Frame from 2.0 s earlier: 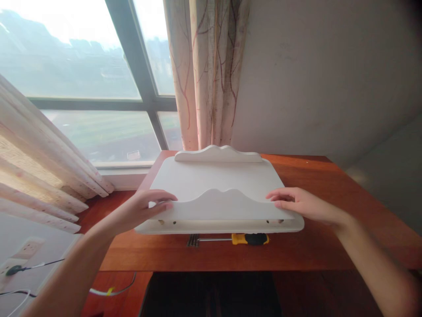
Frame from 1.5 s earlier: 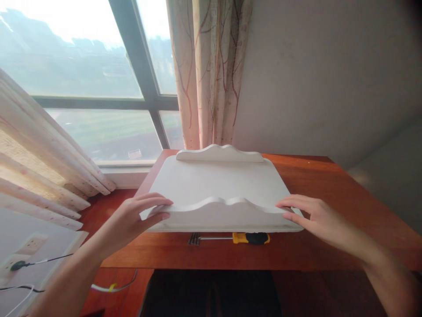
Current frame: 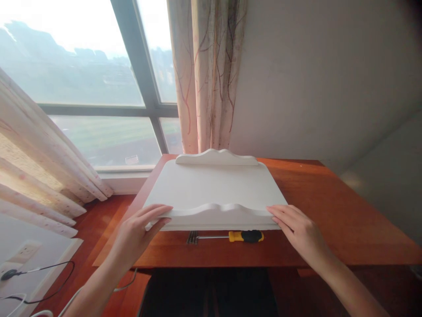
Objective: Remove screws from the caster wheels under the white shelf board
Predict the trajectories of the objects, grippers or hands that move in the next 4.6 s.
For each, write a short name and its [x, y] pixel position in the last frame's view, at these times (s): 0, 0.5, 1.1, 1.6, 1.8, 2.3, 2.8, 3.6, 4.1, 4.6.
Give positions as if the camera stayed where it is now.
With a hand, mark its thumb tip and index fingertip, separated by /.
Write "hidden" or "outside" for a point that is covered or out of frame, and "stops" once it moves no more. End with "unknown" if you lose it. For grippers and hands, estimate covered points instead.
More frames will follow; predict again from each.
white shelf board with casters: [215, 188] [213, 180] [216, 177] stops
white scalloped rail: [220, 214] [217, 200] stops
left hand: [169, 218]/[170, 210] [171, 204]/[172, 198] [176, 200]/[179, 193] [175, 201]/[177, 191] [163, 200]/[163, 190] [162, 194]/[163, 188] [164, 192]/[164, 182] [167, 173]/[170, 178] [175, 166]/[175, 157] [182, 159]/[182, 149]
right hand: [277, 218]/[264, 211] [267, 203]/[258, 197] [268, 198]/[261, 194] [269, 201]/[262, 191] [279, 201]/[274, 191] [276, 191]/[270, 193] [271, 190]/[267, 186] [273, 179]/[271, 179] [261, 166]/[255, 160] [254, 158]/[245, 151]

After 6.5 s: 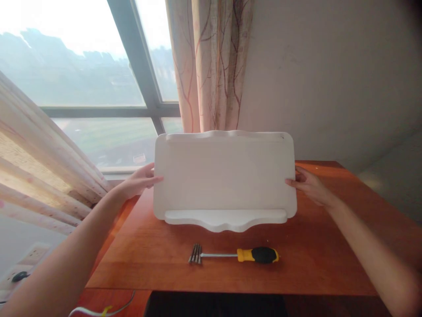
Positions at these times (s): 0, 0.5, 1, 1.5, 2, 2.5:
white shelf board with casters: [225, 178] [227, 181] stops

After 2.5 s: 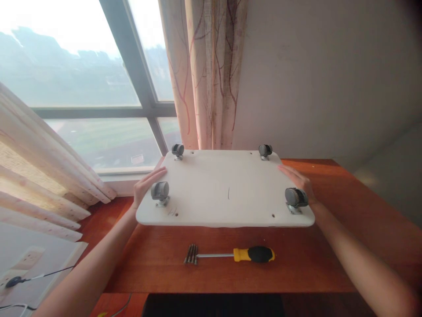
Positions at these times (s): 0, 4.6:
left hand: [162, 185]/[165, 174] [156, 187]/[156, 177]
right hand: [287, 179]/[277, 169] [289, 166]/[284, 167]

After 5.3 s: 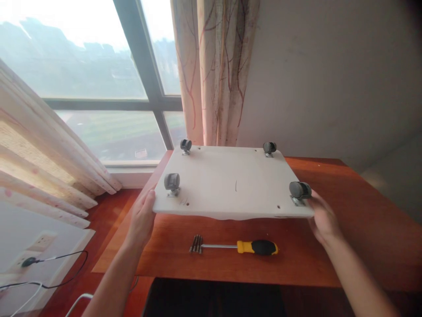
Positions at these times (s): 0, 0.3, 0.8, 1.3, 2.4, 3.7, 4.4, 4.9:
yellow and black screwdriver: [245, 247] [245, 247] [245, 247] [245, 246] [250, 243] [270, 245] [281, 251] [339, 187]
dark metal screw: hidden hidden hidden hidden [203, 238] [203, 240] [224, 249] [278, 206]
left hand: [157, 190]/[164, 182] [145, 194]/[153, 187] [192, 253]/[198, 244] [199, 247]/[205, 244] [203, 241]/[208, 237] [210, 239]/[213, 239] [228, 251]/[228, 250] [282, 211]/[278, 210]
right hand: [304, 193]/[298, 185] [318, 200]/[312, 190] [270, 259]/[264, 235] [263, 254]/[254, 240] [268, 252]/[261, 239] [296, 255]/[287, 240] [310, 262]/[301, 241] [350, 162]/[336, 132]

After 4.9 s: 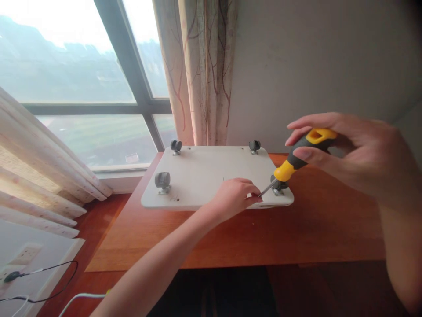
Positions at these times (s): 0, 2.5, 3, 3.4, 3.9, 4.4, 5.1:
yellow and black screwdriver: [286, 171] [276, 172] [278, 174] [279, 176] [278, 176] stops
left hand: [261, 200]/[259, 200] [249, 198]/[254, 196] [213, 219]/[217, 206] [205, 228]/[210, 206] stops
right hand: [294, 152]/[287, 130] [272, 155]/[277, 148] unknown

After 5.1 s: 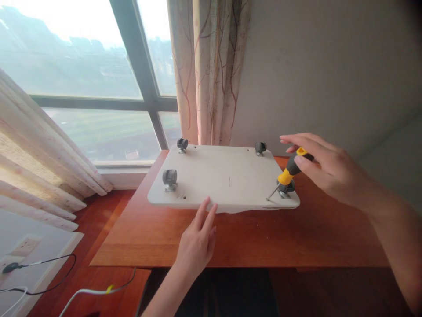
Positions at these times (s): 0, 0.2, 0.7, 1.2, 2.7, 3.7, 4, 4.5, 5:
yellow and black screwdriver: [286, 177] [287, 179] [287, 177] [288, 177] [288, 177] [289, 177] [289, 177] [292, 177] [264, 199]
left hand: [209, 228]/[216, 205] [210, 228]/[216, 205] [210, 228]/[216, 206] [209, 229]/[213, 209] [210, 235]/[216, 233] [217, 234]/[221, 237] [222, 230]/[226, 233] [217, 228]/[218, 227] [223, 230]/[226, 229]
right hand: [297, 158]/[280, 142] [301, 164]/[282, 154] [294, 157]/[286, 140] [291, 160]/[288, 147] [292, 160]/[288, 148] [294, 159]/[288, 147] [295, 160]/[289, 148] [301, 159]/[296, 143] [279, 183]/[274, 168]

